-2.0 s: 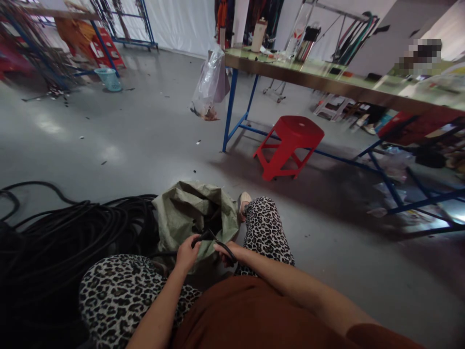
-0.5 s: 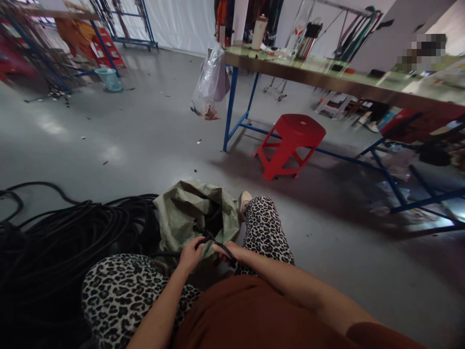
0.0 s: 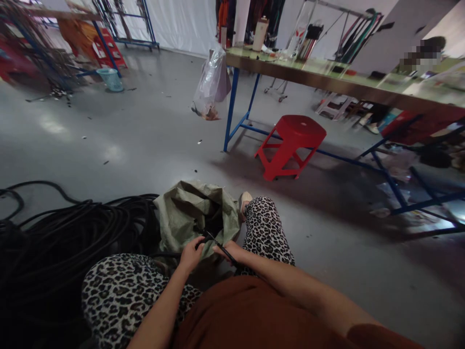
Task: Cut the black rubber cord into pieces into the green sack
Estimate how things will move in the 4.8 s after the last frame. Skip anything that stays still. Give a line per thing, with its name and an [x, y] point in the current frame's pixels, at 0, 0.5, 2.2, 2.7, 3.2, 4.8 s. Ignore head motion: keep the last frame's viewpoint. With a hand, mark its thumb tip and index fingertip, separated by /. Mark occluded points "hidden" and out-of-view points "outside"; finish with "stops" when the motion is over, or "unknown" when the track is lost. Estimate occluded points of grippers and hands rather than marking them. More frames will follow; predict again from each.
black rubber cord: [200, 242] [200, 242] [195, 239] [194, 236] [192, 237] [178, 217]
left hand: [202, 244]/[205, 239] [203, 244]/[205, 240] [197, 240]/[198, 235] [196, 238]/[195, 233] [197, 237]/[196, 233] [132, 232]/[132, 226]

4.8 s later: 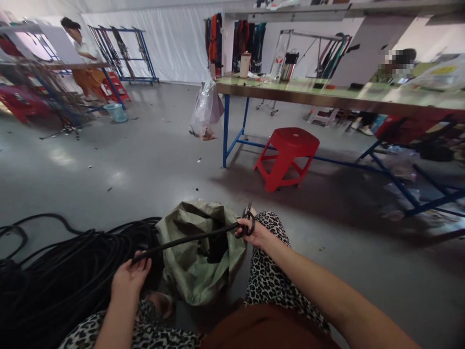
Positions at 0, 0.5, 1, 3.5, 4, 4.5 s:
black rubber cord: [182, 240] [143, 218] [173, 252] [77, 200] [172, 242] [150, 240]
left hand: [135, 261]/[135, 255] [115, 210]/[114, 201] [157, 258]/[151, 254] [4, 183]/outside [94, 250]/[86, 252] [131, 263]/[126, 278]

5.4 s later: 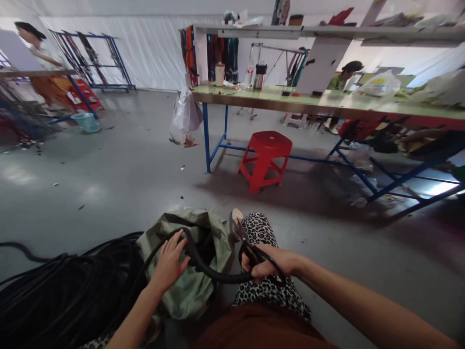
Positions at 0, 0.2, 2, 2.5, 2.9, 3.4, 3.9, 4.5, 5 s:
black rubber cord: [190, 244] [190, 246] [201, 273] [187, 270] [190, 271] [194, 273] stops
black-handled scissors: [254, 252] [272, 255] [219, 254] [222, 270] [218, 276] stops
left hand: [187, 256]/[191, 239] [183, 243]/[171, 235] [203, 278]/[205, 267] [190, 274]/[190, 270] unknown
right hand: [256, 280]/[250, 274] [274, 281]/[266, 275] [210, 266]/[214, 258] [212, 278]/[222, 279] [209, 281]/[218, 288] [208, 279]/[215, 288] [209, 280]/[215, 290] [206, 280]/[216, 293] [206, 277]/[217, 289]

